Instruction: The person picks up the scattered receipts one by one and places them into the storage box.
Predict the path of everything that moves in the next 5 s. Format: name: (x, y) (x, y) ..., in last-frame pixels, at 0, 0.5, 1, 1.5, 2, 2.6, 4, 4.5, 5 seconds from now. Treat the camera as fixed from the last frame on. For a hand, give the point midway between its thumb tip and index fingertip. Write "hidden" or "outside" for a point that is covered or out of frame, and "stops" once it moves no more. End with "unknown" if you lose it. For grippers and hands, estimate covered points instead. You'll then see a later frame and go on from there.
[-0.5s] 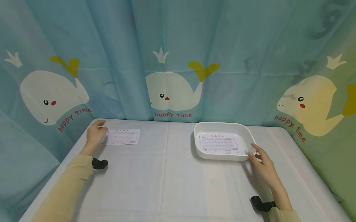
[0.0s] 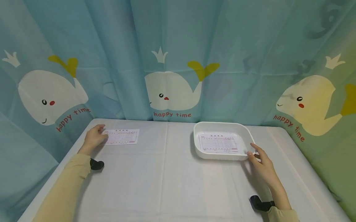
white receipt with pink print: (120, 137) (120, 137) (120, 137) (121, 137) (122, 138) (124, 137) (150, 137) (162, 137) (176, 137)
left hand: (104, 131) (107, 133) (107, 133) (104, 132) (102, 131) (101, 132) (127, 137) (140, 135) (155, 135)

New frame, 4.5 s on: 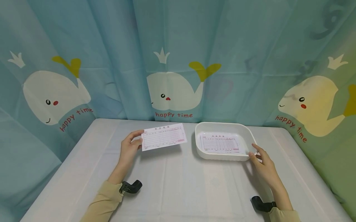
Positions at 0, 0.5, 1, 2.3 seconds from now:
white receipt with pink print: (164, 137) (177, 137) (193, 138) hidden
left hand: (142, 135) (157, 135) (173, 133) unknown

